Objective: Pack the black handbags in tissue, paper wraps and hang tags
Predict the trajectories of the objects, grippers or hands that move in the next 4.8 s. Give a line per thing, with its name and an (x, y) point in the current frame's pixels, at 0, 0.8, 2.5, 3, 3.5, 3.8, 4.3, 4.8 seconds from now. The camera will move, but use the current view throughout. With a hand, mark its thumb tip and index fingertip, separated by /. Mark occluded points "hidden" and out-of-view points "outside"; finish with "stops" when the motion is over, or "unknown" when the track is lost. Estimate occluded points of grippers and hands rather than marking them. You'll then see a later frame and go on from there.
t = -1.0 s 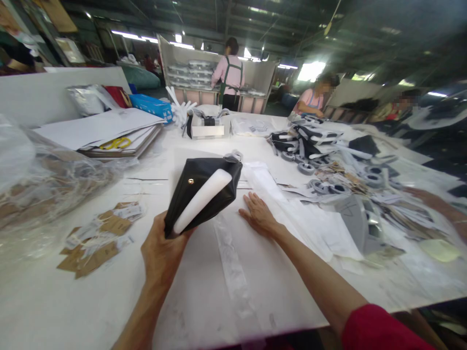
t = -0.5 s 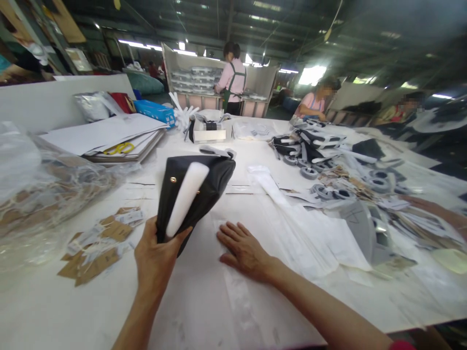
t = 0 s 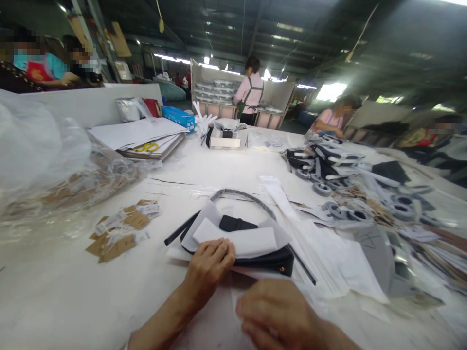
black handbag with white foam padding: (235, 238) (232, 240) (233, 236) (239, 238) (236, 247) (236, 246) (231, 245) (224, 251)
translucent tissue paper strip: (239, 292) hidden (214, 302) (227, 287) (241, 231) (241, 231) (239, 225) (238, 233)
left hand: (228, 256)/(236, 248) (227, 262)/(236, 252) (209, 240)/(221, 234) (217, 244)/(230, 238) (229, 272)/(233, 270) (229, 273)/(233, 271) (226, 272)/(236, 264) (214, 276)/(227, 266)

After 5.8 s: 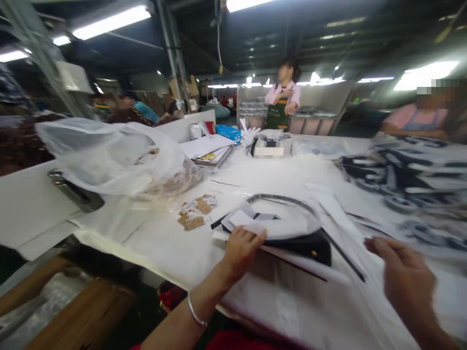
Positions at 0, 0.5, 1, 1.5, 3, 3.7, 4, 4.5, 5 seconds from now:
black handbag with white foam padding: (274, 229) (278, 220) (272, 232) (271, 233) (269, 237) (271, 238) stops
translucent tissue paper strip: (285, 306) (285, 291) (316, 328) (321, 327) (280, 210) (281, 198) (308, 309) (292, 211) (289, 220)
left hand: (255, 240)/(265, 232) (255, 230)/(266, 219) (262, 251)/(274, 245) (263, 260)/(274, 251) (281, 248)/(283, 251) (283, 251)/(301, 249) (281, 250)/(300, 247) (278, 254)/(299, 250) (279, 259)/(300, 253)
right hand: (369, 239)/(365, 241) (275, 268)/(272, 241) (305, 318)/(294, 287) (307, 261)/(298, 251) (278, 211)/(281, 211) (284, 202)/(284, 202) (289, 203)/(287, 195) (291, 211)/(291, 209) (277, 219)/(285, 216)

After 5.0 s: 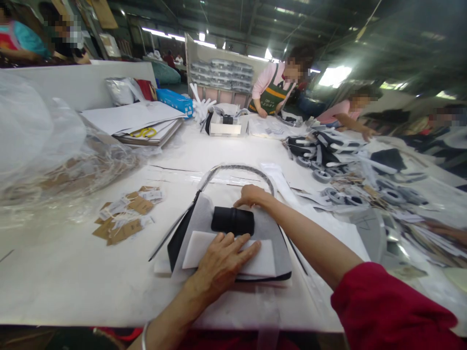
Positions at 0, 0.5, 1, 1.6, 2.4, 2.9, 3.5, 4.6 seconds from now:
black handbag with white foam padding: (231, 236) (230, 239) (231, 237) (231, 234) (233, 233) (233, 231) (235, 230) (216, 173)
translucent tissue paper strip: (247, 206) (245, 197) (244, 184) (280, 319) stops
left hand: (238, 255)/(258, 243) (239, 256)/(259, 245) (237, 252)/(258, 242) (244, 245)/(242, 248) (241, 271)/(251, 253) (238, 259)/(251, 248) (243, 255)/(252, 242) (211, 190)/(203, 162)
right hand: (236, 207)/(243, 202) (242, 193)/(246, 193) (246, 190)/(247, 189) (268, 276)/(260, 268) (265, 267)/(258, 260) (263, 260)/(257, 257) (256, 269)/(256, 249) (251, 229)/(249, 228)

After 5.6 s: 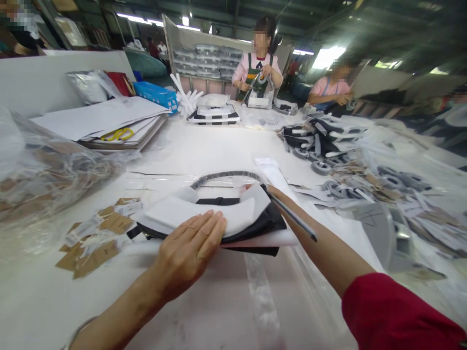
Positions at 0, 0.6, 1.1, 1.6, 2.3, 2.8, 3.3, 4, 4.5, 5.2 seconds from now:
black handbag with white foam padding: (217, 216) (225, 228) (226, 230) (227, 229) (222, 235) (224, 235) (223, 233) (229, 234) (229, 235) (224, 234)
translucent tissue paper strip: (259, 277) (254, 207) (254, 206) (253, 202) (254, 233) (260, 241) (254, 231) (271, 307) (259, 306) (257, 253)
left hand: (212, 241)/(225, 225) (238, 259)/(248, 244) (240, 265)/(248, 249) (240, 262)/(250, 246) (241, 266)/(250, 248) (248, 272)/(255, 252) (250, 272)/(257, 252) (243, 267)/(259, 255) (243, 267)/(259, 255) (262, 279)/(253, 266)
right hand: (248, 184)/(246, 188) (241, 192)/(244, 188) (240, 189)/(241, 186) (250, 200)/(243, 178) (257, 253)/(248, 256) (254, 239)/(247, 229) (251, 240)/(245, 219) outside/(270, 336) outside (256, 240)/(265, 252)

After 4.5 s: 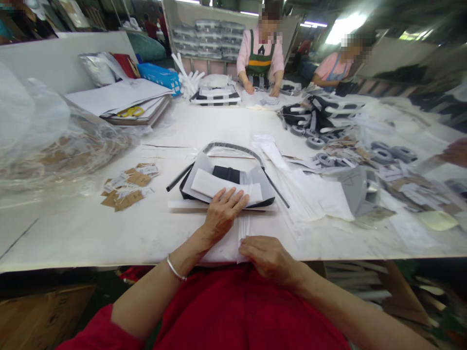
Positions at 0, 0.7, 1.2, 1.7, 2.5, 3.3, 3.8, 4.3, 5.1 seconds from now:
translucent tissue paper strip: (247, 228) (246, 192) (246, 189) (248, 191) (248, 182) (253, 186) (249, 186) stops
left hand: (237, 207)/(249, 198) (249, 210)/(243, 203) (244, 198)/(242, 201) (242, 199)/(248, 197) (249, 206)/(253, 196) (249, 208)/(254, 197) (247, 206)/(252, 198) stops
right hand: (249, 252)/(239, 257) (245, 183)/(252, 191) (241, 182)/(246, 188) (244, 186)/(249, 189) (392, 179)/(390, 179) (402, 199)/(399, 204) (374, 224)/(381, 232) (251, 184)/(252, 185) (246, 176)/(244, 165)

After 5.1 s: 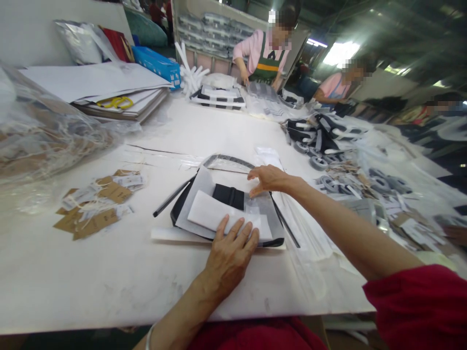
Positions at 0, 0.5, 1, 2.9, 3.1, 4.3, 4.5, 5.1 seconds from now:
black handbag with white foam padding: (226, 209) (223, 208) (234, 209) (242, 210) (244, 209) (246, 204) (243, 204) (209, 182)
translucent tissue paper strip: (253, 214) (249, 214) (258, 206) (268, 211) (270, 210) (273, 208) (269, 202) (228, 175)
left hand: (250, 244)/(259, 232) (252, 246)/(260, 228) (203, 228)/(208, 208) (196, 232)/(191, 223) (200, 227)/(194, 223) (204, 221)/(225, 210) (193, 220)/(205, 204) (175, 211)/(160, 188)
right hand: (249, 197)/(248, 183) (247, 237)/(245, 208) (257, 232)/(248, 216) (215, 236)/(211, 219) (222, 230)/(218, 212) (215, 218)/(212, 209) (226, 243)/(223, 218) (296, 210)/(293, 211)

